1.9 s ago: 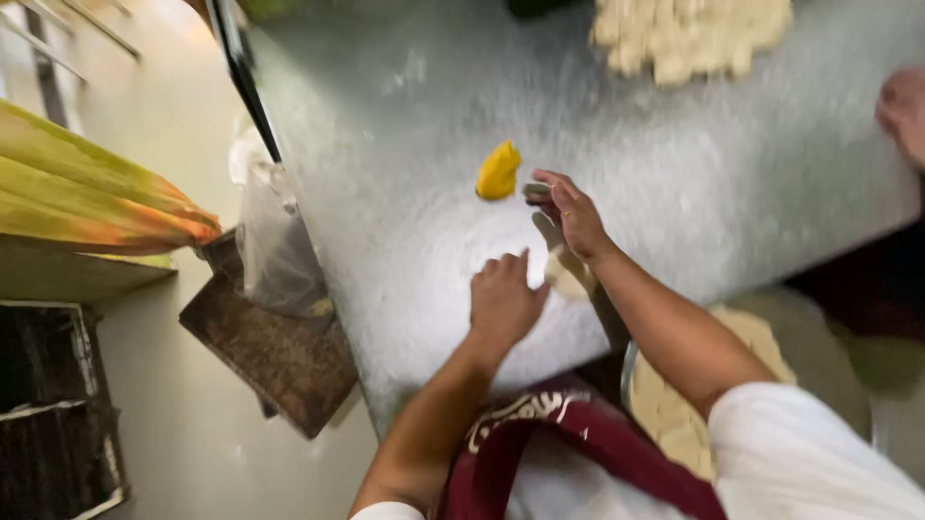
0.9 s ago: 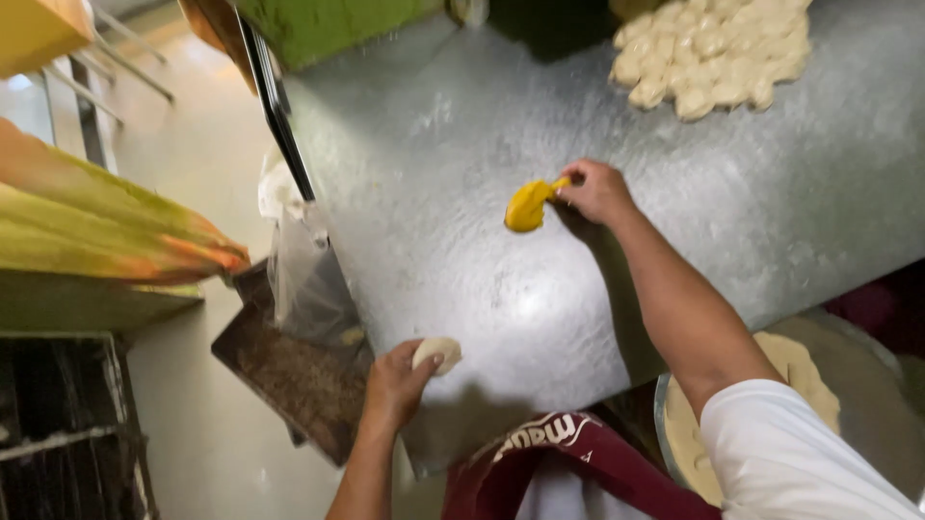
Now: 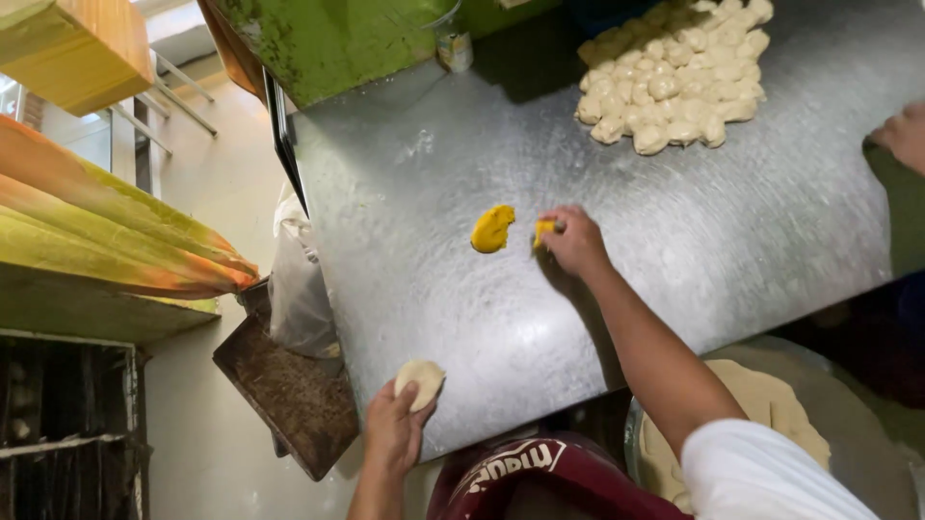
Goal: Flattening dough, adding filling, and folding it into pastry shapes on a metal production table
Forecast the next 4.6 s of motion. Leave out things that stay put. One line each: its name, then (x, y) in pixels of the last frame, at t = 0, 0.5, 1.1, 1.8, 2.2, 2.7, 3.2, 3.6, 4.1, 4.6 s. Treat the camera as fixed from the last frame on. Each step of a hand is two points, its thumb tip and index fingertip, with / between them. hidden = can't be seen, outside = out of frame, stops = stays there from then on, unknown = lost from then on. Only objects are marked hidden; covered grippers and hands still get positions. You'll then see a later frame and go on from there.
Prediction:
pale dough piece: (419, 384) (523, 348) (578, 317) (564, 304) (553, 310) (571, 303) (571, 306) (570, 300) (561, 324) (609, 344)
small bit of yellow filling: (543, 230) (515, 344) hidden hidden hidden hidden hidden hidden hidden hidden
left hand: (414, 384)/(414, 370) (505, 341)/(519, 322) (586, 333)/(576, 301) (566, 332)/(570, 300) (600, 346)/(582, 317) (581, 368)/(574, 334) (579, 357)/(565, 355) (563, 335)/(565, 312) (566, 358)/(564, 337) (472, 393)/(471, 379)
right hand: (546, 234)/(540, 217) (538, 347)/(535, 325) (585, 332)/(585, 308) (573, 305)/(578, 275) (532, 275)/(526, 257) (579, 355)/(577, 329) (582, 340)/(584, 341) (582, 322)/(574, 312) (583, 318)/(573, 317) (516, 303)/(538, 257)

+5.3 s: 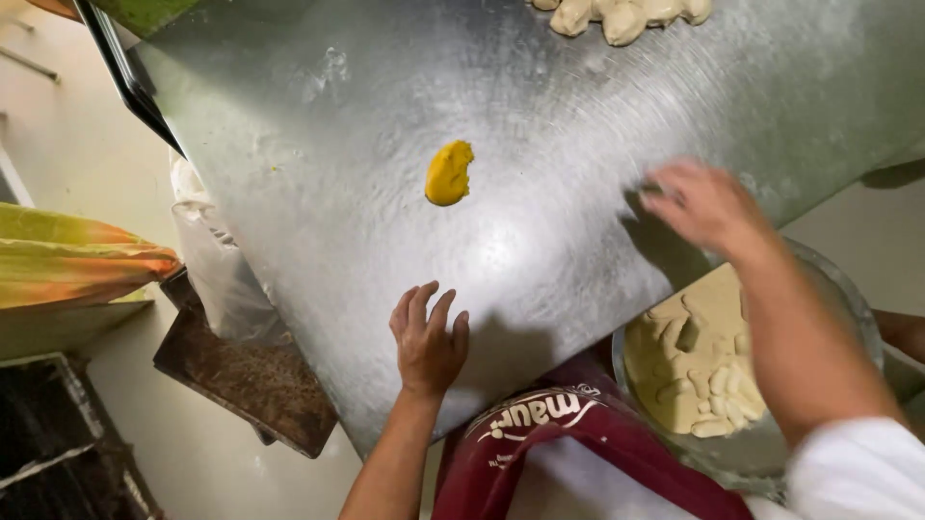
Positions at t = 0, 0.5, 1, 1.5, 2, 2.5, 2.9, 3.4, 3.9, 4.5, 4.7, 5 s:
pale dough piece: hidden (592, 23) (557, 284) (572, 277) (447, 285) (493, 300) (521, 266) (524, 273) (509, 281) (533, 266) (537, 275) (540, 270)
small bit of yellow filling: hidden hidden hidden hidden (491, 161) (492, 298) (520, 265) hidden hidden hidden hidden hidden
left hand: (459, 312)/(452, 295) (449, 303)/(449, 287) (469, 319)/(470, 304) (569, 285)/(558, 278) (442, 280)/(441, 271) (497, 307)/(486, 271) (529, 288)/(510, 242) (523, 284)/(520, 265) (564, 329)/(543, 287) (548, 341)/(540, 296) (556, 338)/(546, 299) (561, 344)/(555, 310)
right hand: (648, 199)/(644, 180) (602, 37)/(599, 37) (543, 245)/(542, 233) (477, 169)/(460, 133) (491, 167)/(490, 141) (503, 283)/(499, 280) (538, 272)/(532, 250) (535, 270)/(519, 239) (489, 235)/(478, 233) (547, 329)/(547, 295) (553, 323)/(548, 295) (557, 326)/(553, 303)

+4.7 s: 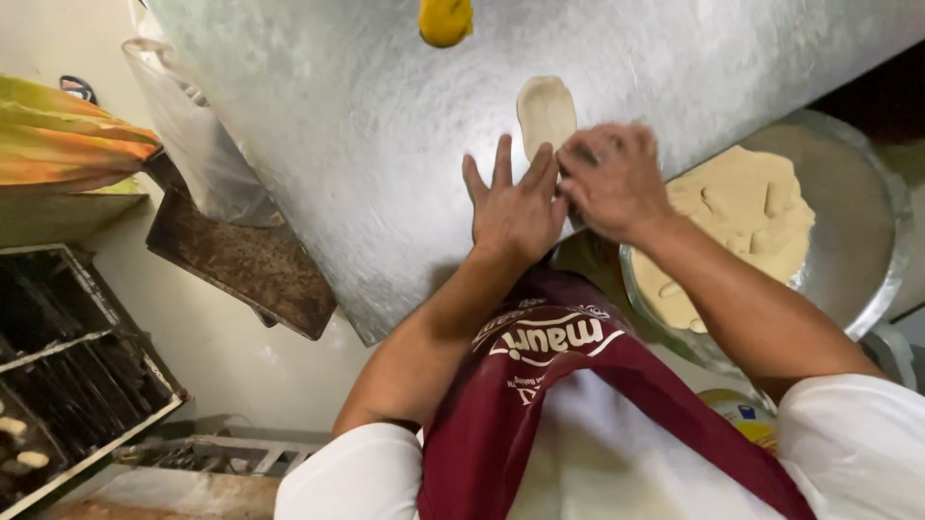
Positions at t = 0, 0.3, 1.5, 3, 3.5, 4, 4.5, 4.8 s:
pale dough piece: hidden hidden hidden hidden hidden (514, 129) (546, 126) (432, 163)
left hand: (562, 193)/(555, 150) (568, 199)/(565, 159) (545, 182)/(543, 141) (437, 195)/(437, 176) (423, 180)/(426, 169) (435, 206)/(438, 187) (536, 137)/(536, 136) (434, 177)/(432, 160)
right hand: (560, 177)/(557, 146) (565, 180)/(563, 156) (547, 155)/(545, 145) outside outside (498, 108)/(493, 94) outside outside

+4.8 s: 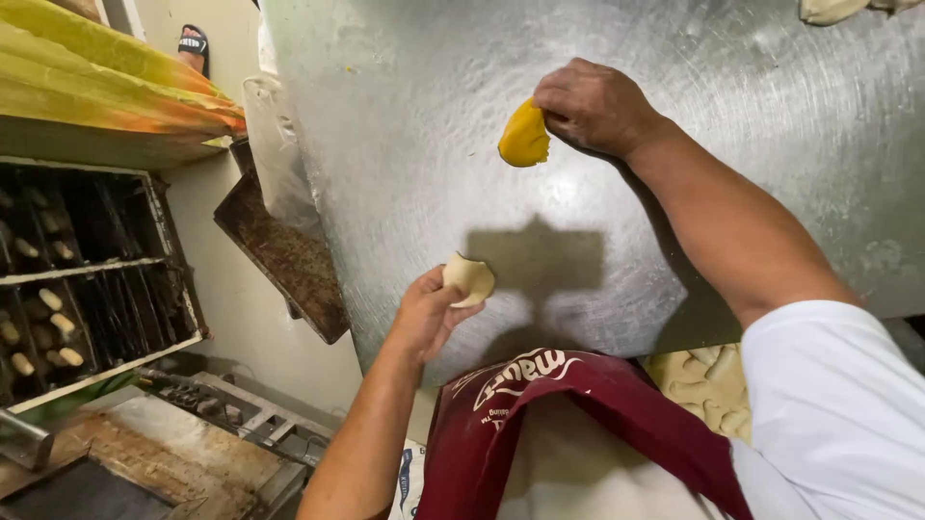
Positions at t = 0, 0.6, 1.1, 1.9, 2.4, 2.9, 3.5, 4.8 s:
pale dough piece: (468, 280) (514, 266) (483, 307) (498, 286) (532, 303) (588, 287) (572, 280) (585, 292)
small bit of yellow filling: hidden (514, 265) (482, 305) (501, 291) (533, 300) hidden hidden hidden
left hand: (466, 295)/(470, 275) (495, 262)/(519, 251) (485, 314)/(487, 286) (485, 279)/(508, 265) (536, 300)/(539, 265) (597, 297)/(590, 278) (597, 353)/(593, 302) (581, 290)/(576, 248)
right hand: (543, 105)/(539, 104) (541, 277)/(529, 225) (563, 122)/(577, 97) (501, 285)/(495, 275) (551, 322)/(546, 308) (610, 290)/(600, 285) (580, 260)/(577, 230) (600, 277)/(602, 248)

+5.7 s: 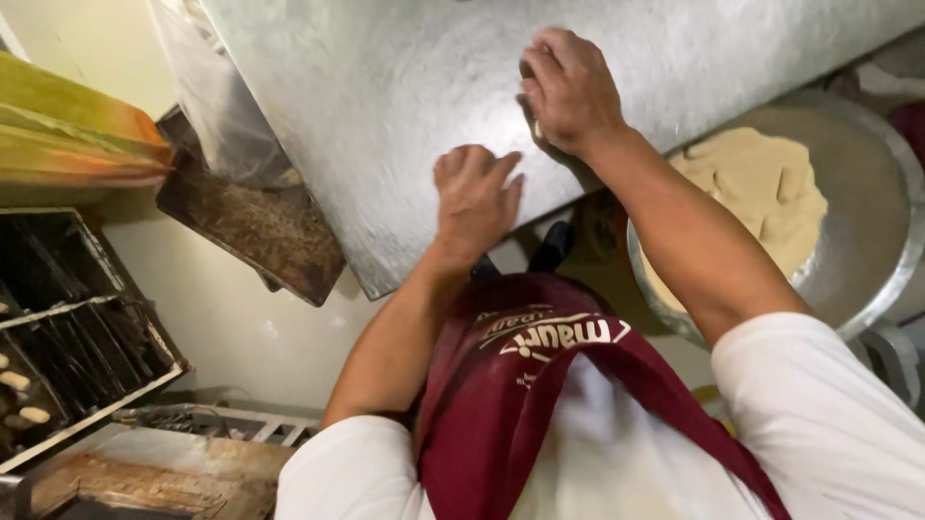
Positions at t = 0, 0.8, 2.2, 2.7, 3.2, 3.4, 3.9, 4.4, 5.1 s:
pale dough piece: hidden hidden (596, 76) (607, 113) (417, 169) (417, 129) (541, 59) (621, 29) (598, 32)
small bit of yellow filling: hidden hidden hidden hidden outside outside (531, 61) (618, 27) hidden
left hand: (522, 176)/(518, 155) (458, 131)/(457, 113) (474, 85)/(475, 64) (605, 100)/(604, 64) (416, 173)/(404, 156) (421, 126)/(420, 116) (539, 66)/(534, 32) (620, 57)/(602, 13) (610, 97)/(618, 40)
right hand: (529, 78)/(533, 68) (531, 134)/(536, 106) (578, 74)/(597, 37) outside outside outside (565, 42)/(549, 36) (634, 43)/(628, 9) (609, 46)/outside

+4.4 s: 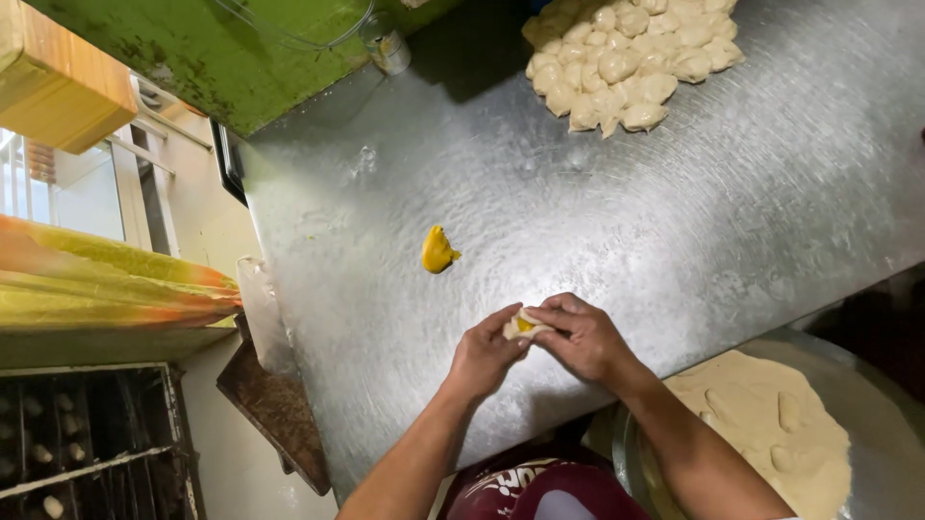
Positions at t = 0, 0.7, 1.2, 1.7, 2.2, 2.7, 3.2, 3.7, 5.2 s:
pale dough piece: (526, 325) (515, 320) (524, 321) (526, 321) (531, 323) (520, 344) (523, 342) hidden hidden
left hand: (528, 344)/(518, 306) (523, 372)/(523, 334) (552, 403)/(538, 347) (520, 389)/(522, 349) (520, 327)/(515, 312) (519, 356)/(514, 317) (521, 386)/(521, 351) (429, 393)/(428, 380) (421, 345)/(419, 331)
right hand: (532, 339)/(525, 315) (527, 327)/(531, 285) (482, 273)/(490, 252) (535, 372)/(540, 357) (553, 319)/(550, 292) (526, 339)/(525, 334) (526, 359)/(524, 354) (473, 404)/(491, 362) (643, 149)/(644, 135)

